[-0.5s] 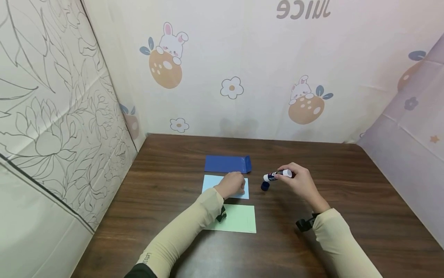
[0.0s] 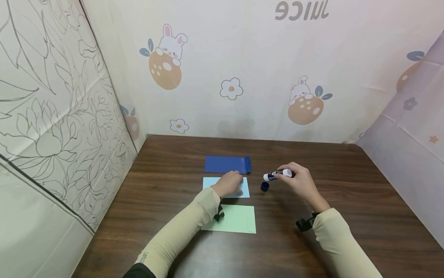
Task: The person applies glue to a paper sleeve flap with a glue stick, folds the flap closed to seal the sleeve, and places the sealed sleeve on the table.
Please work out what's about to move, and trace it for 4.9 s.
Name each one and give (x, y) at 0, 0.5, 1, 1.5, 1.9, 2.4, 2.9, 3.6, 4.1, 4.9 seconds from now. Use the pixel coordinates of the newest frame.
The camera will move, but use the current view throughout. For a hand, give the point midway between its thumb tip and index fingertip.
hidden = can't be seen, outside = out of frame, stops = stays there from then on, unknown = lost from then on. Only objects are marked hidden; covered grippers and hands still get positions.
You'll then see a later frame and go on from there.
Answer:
blue and white glue stick: (277, 175) (276, 174) (276, 172) (273, 171) (273, 169) (271, 168) (265, 163) (252, 155) (248, 154) (246, 159)
left hand: (249, 190) (249, 190) (247, 180) (240, 170) (240, 166) (238, 168) (240, 169) (242, 167) stops
right hand: (284, 174) (283, 173) (282, 171) (280, 170) (279, 168) (277, 167) (271, 161) (258, 153) (253, 154) (249, 162)

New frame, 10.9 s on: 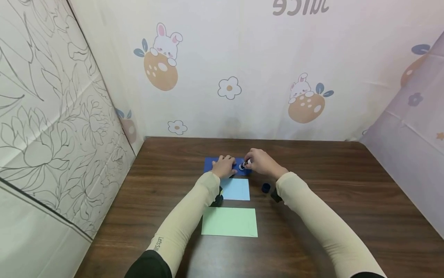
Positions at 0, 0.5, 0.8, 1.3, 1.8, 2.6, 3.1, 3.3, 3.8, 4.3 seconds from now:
blue and white glue stick: (246, 164) (250, 164) (252, 164) (253, 163) (256, 160) (269, 158) (271, 161) stops
left hand: (243, 168) (243, 168) (244, 169) (244, 170) (242, 170) (255, 163) (261, 164) (262, 165) (258, 163) (253, 165)
right hand: (251, 164) (255, 165) (258, 164) (260, 162) (262, 159) (276, 156) (278, 159) stops

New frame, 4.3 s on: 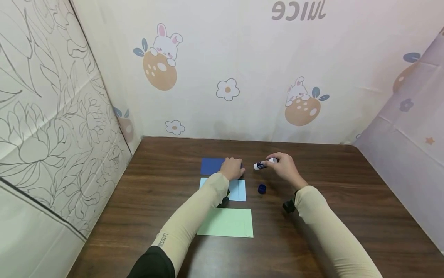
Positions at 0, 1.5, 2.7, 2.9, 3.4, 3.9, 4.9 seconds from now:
left hand: (250, 166) (249, 167) (248, 171) (247, 171) (246, 173) (245, 174) (245, 168)

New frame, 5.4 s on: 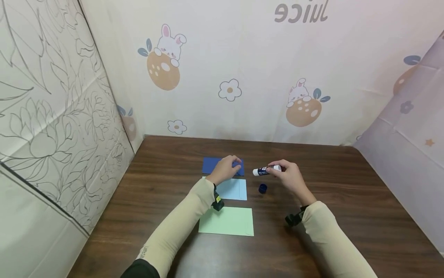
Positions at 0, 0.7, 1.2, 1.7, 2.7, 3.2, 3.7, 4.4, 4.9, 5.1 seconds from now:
blue and white glue stick: (267, 171) (264, 176) (261, 186) (254, 190) (252, 189) stops
left hand: (248, 165) (254, 170) (255, 182) (258, 194) (254, 191) (254, 189) (255, 187) stops
right hand: (275, 168) (273, 174) (270, 183) (263, 189) (263, 191) (261, 196) (255, 198) (256, 199) (259, 204) (259, 205)

